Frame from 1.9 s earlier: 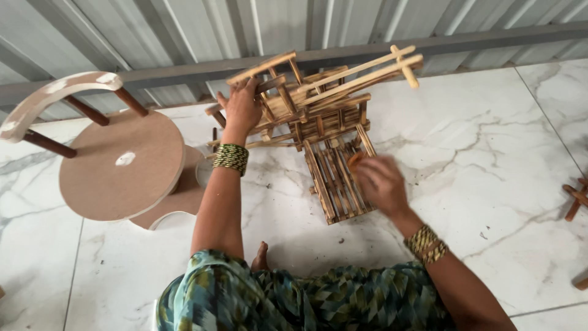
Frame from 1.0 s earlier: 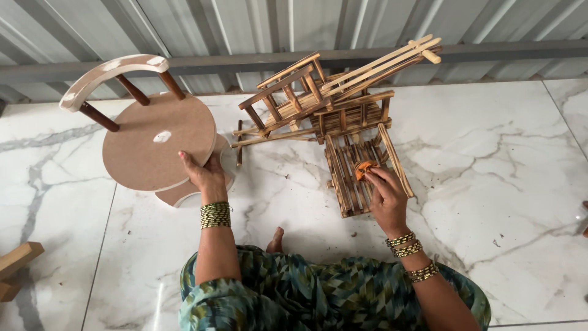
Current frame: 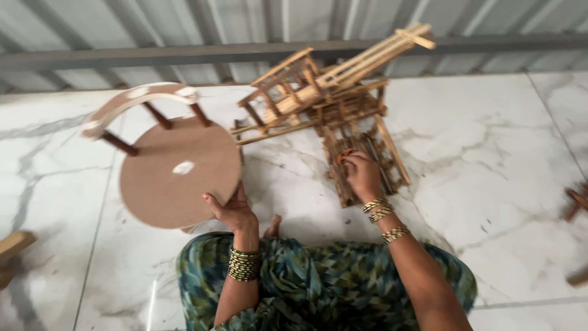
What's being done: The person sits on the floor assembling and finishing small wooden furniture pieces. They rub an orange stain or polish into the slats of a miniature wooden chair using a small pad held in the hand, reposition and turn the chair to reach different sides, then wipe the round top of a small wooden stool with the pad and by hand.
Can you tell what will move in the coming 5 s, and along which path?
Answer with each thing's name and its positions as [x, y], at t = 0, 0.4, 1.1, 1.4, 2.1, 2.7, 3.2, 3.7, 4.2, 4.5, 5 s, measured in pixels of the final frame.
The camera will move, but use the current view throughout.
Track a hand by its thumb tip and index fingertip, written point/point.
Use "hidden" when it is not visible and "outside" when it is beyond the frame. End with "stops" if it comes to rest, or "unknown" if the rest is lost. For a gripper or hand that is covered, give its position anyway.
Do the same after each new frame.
small round wooden stool with curved backrest: [182, 168] [220, 170] [266, 152] [280, 147] [287, 159] stops
orange polishing pad: [345, 158] [301, 149] [257, 149] [251, 113] [289, 71] [273, 162] [251, 134] [281, 169] [250, 138] [248, 135] [287, 178]
left hand: [206, 199]/[212, 185] [238, 200]/[244, 196] [276, 186]/[270, 181] [292, 180]/[286, 175] [264, 194]/[272, 193] [229, 158]/[237, 150] [223, 156]/[238, 149] [232, 161]/[237, 150] [217, 162]/[237, 150] [223, 159]/[237, 148] [229, 161]/[238, 150]
right hand: [345, 163]/[343, 156] [309, 156]/[305, 149] [266, 157]/[261, 154] [254, 126]/[244, 114] [291, 87]/[282, 79] [276, 187]/[274, 165] [245, 174]/[245, 156] [293, 183]/[280, 174] [252, 161]/[249, 152] [251, 143]/[252, 140] [296, 182]/[292, 179]

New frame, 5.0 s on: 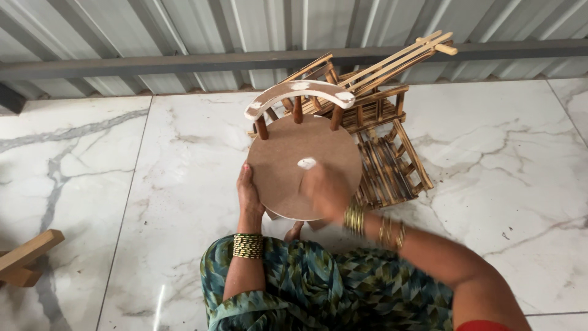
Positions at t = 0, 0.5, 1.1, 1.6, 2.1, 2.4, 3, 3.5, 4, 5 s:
small round wooden stool with curved backrest: [305, 163] [307, 162] [306, 163] [304, 161] [302, 162] [301, 161] [299, 151] [299, 154] [304, 154] [313, 161]
orange polishing pad: [305, 182] [278, 116] [268, 169] [264, 164] [343, 131] [350, 185] [354, 168] [342, 127] [321, 125] [306, 73]
left hand: [247, 165]/[255, 154] [247, 163]/[257, 153] [248, 163]/[257, 154] [243, 165]/[254, 156] [250, 164]/[253, 153] [249, 165]/[252, 156] [249, 160]/[248, 151] [250, 158]/[245, 148] [255, 158]/[247, 147] [272, 121]/[263, 106]
right hand: [314, 186]/[310, 183] [279, 122]/[276, 120] [274, 190]/[269, 163] [274, 196]/[264, 175] [351, 139]/[342, 134] [357, 199]/[346, 187] [356, 170]/[355, 163] [343, 132]/[339, 129] [317, 131]/[316, 131] [291, 89]/[285, 72]

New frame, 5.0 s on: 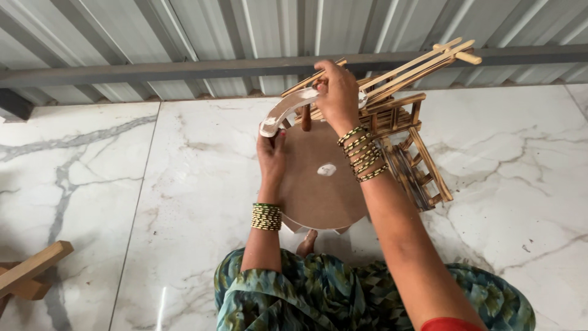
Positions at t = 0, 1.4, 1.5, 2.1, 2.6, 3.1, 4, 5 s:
orange polishing pad: [321, 81] [322, 85] [297, 98] [319, 108] [281, 111] [302, 88] [349, 82] [303, 103]
left hand: [284, 129]/[274, 114] [282, 133]/[275, 120] [282, 130]/[274, 118] [275, 133]/[269, 119] [274, 132]/[270, 119] [276, 130]/[266, 116] [283, 132]/[281, 126] [281, 134]/[278, 129]
right hand: [305, 97]/[299, 80] [317, 89]/[316, 88] [299, 101]/[295, 98] [322, 113]/[317, 111] [290, 104]/[282, 102] [296, 92]/[297, 94] [348, 90]/[347, 84] [305, 109]/[304, 98]

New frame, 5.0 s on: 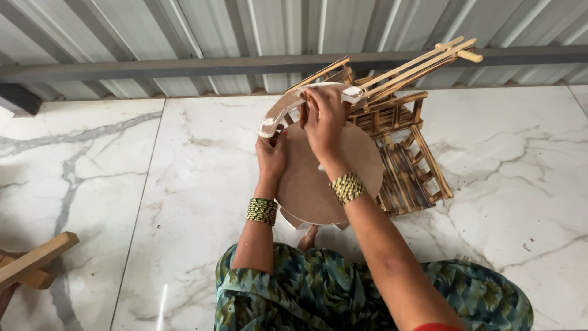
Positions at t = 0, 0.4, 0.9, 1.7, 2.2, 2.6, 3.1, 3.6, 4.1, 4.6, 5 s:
orange polishing pad: [306, 99] [306, 119] [281, 149] [278, 149] [300, 163] [316, 135] [353, 135] [334, 152] [316, 155] [315, 88] [272, 118]
left hand: [284, 131]/[281, 126] [283, 131]/[281, 121] [255, 130]/[279, 117] [256, 133]/[264, 111] [252, 136]/[266, 123] [283, 137]/[275, 129] [273, 135]/[275, 133] [272, 137]/[276, 134] [273, 134]/[275, 131] [286, 130]/[280, 130] [282, 135]/[278, 125]
right hand: [307, 106]/[307, 95] [300, 113]/[306, 112] [281, 139]/[279, 139] [282, 147]/[280, 142] [302, 167]/[297, 164] [294, 149]/[316, 122] [328, 158]/[349, 128] [315, 180]/[325, 153] [328, 167]/[305, 153] [325, 93]/[310, 77] [277, 119]/[253, 116]

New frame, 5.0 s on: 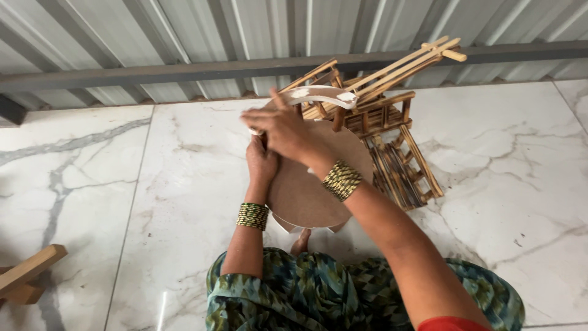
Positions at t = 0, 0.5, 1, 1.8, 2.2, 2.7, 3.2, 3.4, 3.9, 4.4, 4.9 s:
orange polishing pad: [261, 122] [283, 104] [317, 79] [324, 88] [278, 102] [352, 89] [360, 94] [342, 119] [298, 106] [301, 110] [284, 157]
left hand: [272, 138]/[268, 129] [276, 136]/[270, 130] [275, 134]/[269, 129] [277, 135]/[271, 131] [273, 137]/[265, 126] [270, 137]/[265, 132] [272, 136]/[268, 133] [273, 137]/[269, 133] [274, 137]/[268, 131] [274, 136]/[267, 130] [258, 135]/[262, 122]
right hand: [266, 123]/[242, 121] [292, 104]/[277, 89] [313, 89]/[319, 88] [323, 99]/[313, 80] [271, 124]/[263, 89] [347, 113]/[351, 89] [342, 111]/[343, 112] [337, 119]/[344, 123] [298, 106]/[309, 103] [298, 112]/[303, 115] [288, 175]/[279, 146]

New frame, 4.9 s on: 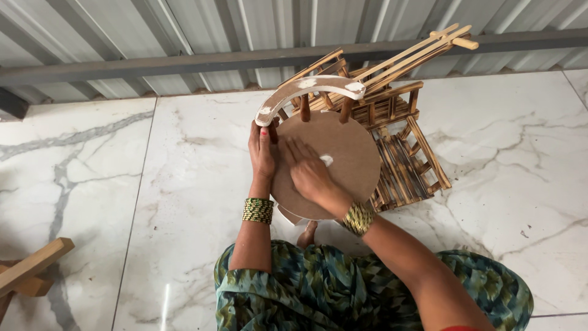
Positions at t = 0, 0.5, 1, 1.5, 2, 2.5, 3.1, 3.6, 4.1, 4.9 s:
orange polishing pad: [289, 149] [286, 148] [300, 156] [295, 150] hidden hidden hidden [355, 151] [313, 157] [293, 145]
right hand: [293, 168]/[284, 138] [278, 169]/[281, 143] [287, 182]/[288, 148] [279, 169]/[287, 142] [336, 131]/[354, 118] [348, 203]/[369, 186] [386, 167]/[379, 166] [411, 115]/[396, 121] [299, 186]/[300, 148] [279, 178]/[275, 147]

